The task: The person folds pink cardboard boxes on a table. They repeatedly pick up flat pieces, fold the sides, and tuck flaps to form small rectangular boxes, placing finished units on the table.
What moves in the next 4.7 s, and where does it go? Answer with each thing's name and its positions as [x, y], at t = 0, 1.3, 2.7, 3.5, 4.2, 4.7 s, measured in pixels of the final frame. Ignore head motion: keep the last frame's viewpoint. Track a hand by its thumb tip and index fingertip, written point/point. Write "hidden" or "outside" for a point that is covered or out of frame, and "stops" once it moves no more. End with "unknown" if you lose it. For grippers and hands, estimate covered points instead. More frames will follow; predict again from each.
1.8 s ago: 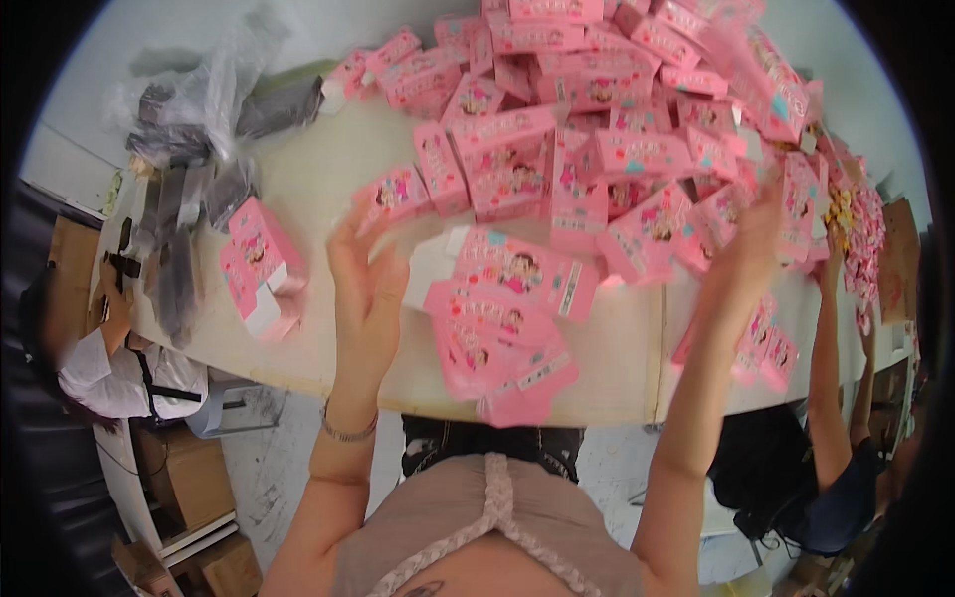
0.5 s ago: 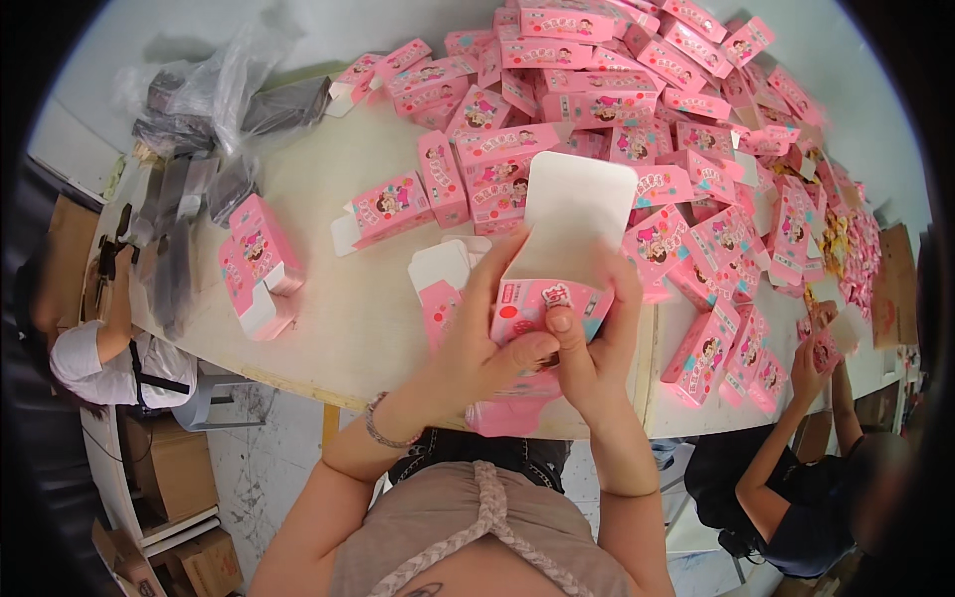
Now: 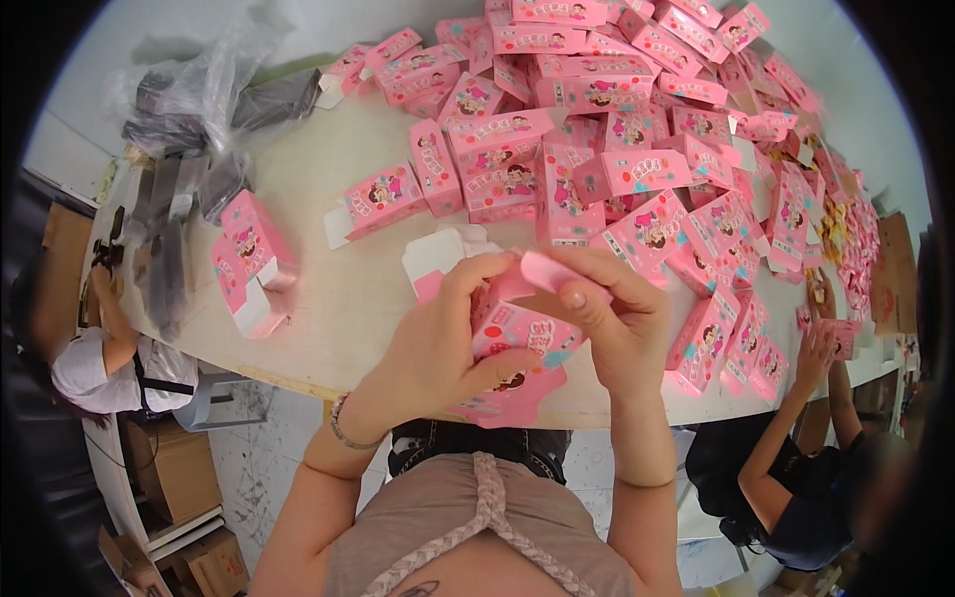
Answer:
pink cardboard box: [436, 281] [499, 305] [746, 138] hidden hidden hidden
pink cardboard box: hidden [476, 365] [476, 365] [483, 276] [493, 334] [505, 327]
left hand: [531, 356]/[504, 263] [464, 268]/[470, 212] [396, 275]/[381, 214] [430, 234]/[452, 205] [520, 331]/[490, 261] [522, 364]/[479, 255]
right hand: [561, 294]/[554, 255] [509, 368]/[524, 270] [650, 272]/[653, 244] [515, 333]/[511, 304] [511, 301]/[544, 237] [540, 301]/[532, 268]

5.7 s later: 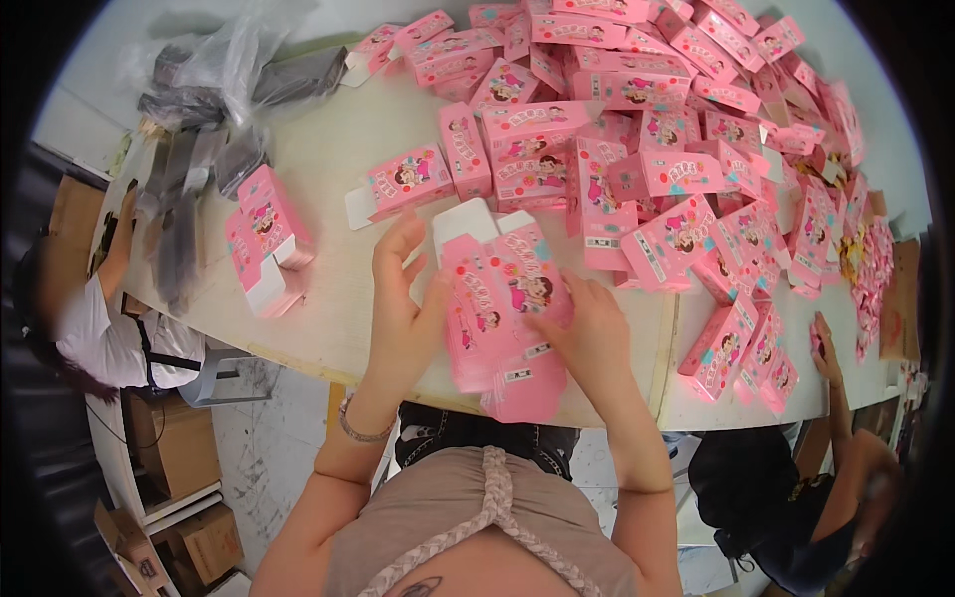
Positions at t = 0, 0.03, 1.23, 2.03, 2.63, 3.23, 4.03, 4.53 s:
pink cardboard box: [503, 301] [509, 296] [532, 342] hidden hidden hidden hidden hidden
pink cardboard box: hidden hidden [471, 263] [501, 310] [520, 287] [532, 333] [484, 357] outside
left hand: [439, 270]/[415, 220] [437, 268]/[413, 220] [544, 354]/[505, 270] [433, 267]/[410, 220] [491, 255]/[493, 196] [536, 344]/[515, 271] [498, 341]/[488, 307] [402, 268]/[368, 221]
right hand: [552, 302]/[578, 265] [557, 307]/[575, 274] [568, 306]/[561, 276] [534, 319]/[570, 277] [522, 334]/[564, 240] [569, 285]/[578, 249] [492, 374]/[488, 294] [525, 280]/[583, 204]

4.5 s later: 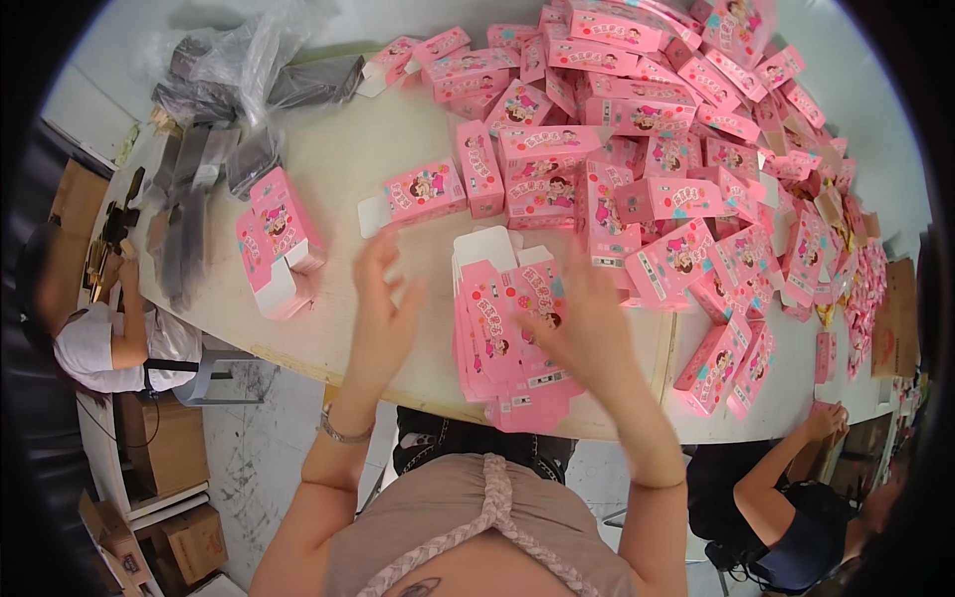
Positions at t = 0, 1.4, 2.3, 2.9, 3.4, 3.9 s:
pink cardboard box: [515, 321] [525, 342] hidden hidden hidden hidden
pink cardboard box: hidden hidden [520, 321] [541, 297] [524, 343] [493, 355]
left hand: [418, 278]/[386, 230] [536, 354]/[506, 272] [453, 291]/[442, 249] [533, 309]/[500, 217] [541, 336]/[514, 268] [486, 325]/[471, 270]
right hand: [535, 295]/[593, 224] [554, 294]/[549, 267] [555, 340]/[576, 296] [540, 309]/[608, 222] [561, 294]/[554, 271] [546, 337]/[539, 278]

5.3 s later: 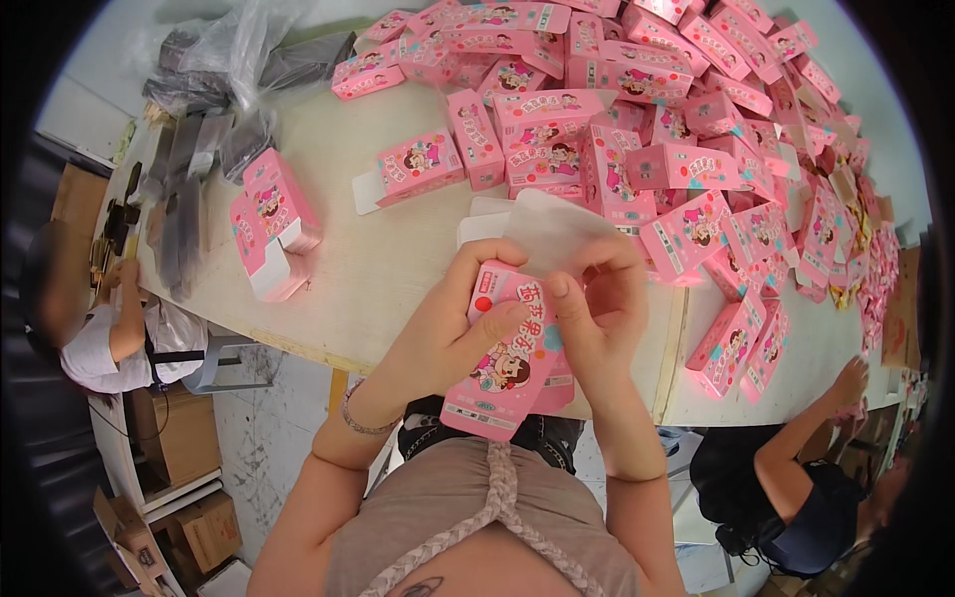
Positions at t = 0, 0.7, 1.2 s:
pink cardboard box: [510, 340] [493, 350] [696, 6]
pink cardboard box: [552, 381] [552, 381] [516, 321]
left hand: [524, 320]/[511, 255] [509, 341]/[506, 280] [423, 272]/[407, 227]
right hand: [548, 281]/[577, 230] [536, 342]/[522, 297] [545, 320]/[588, 259]

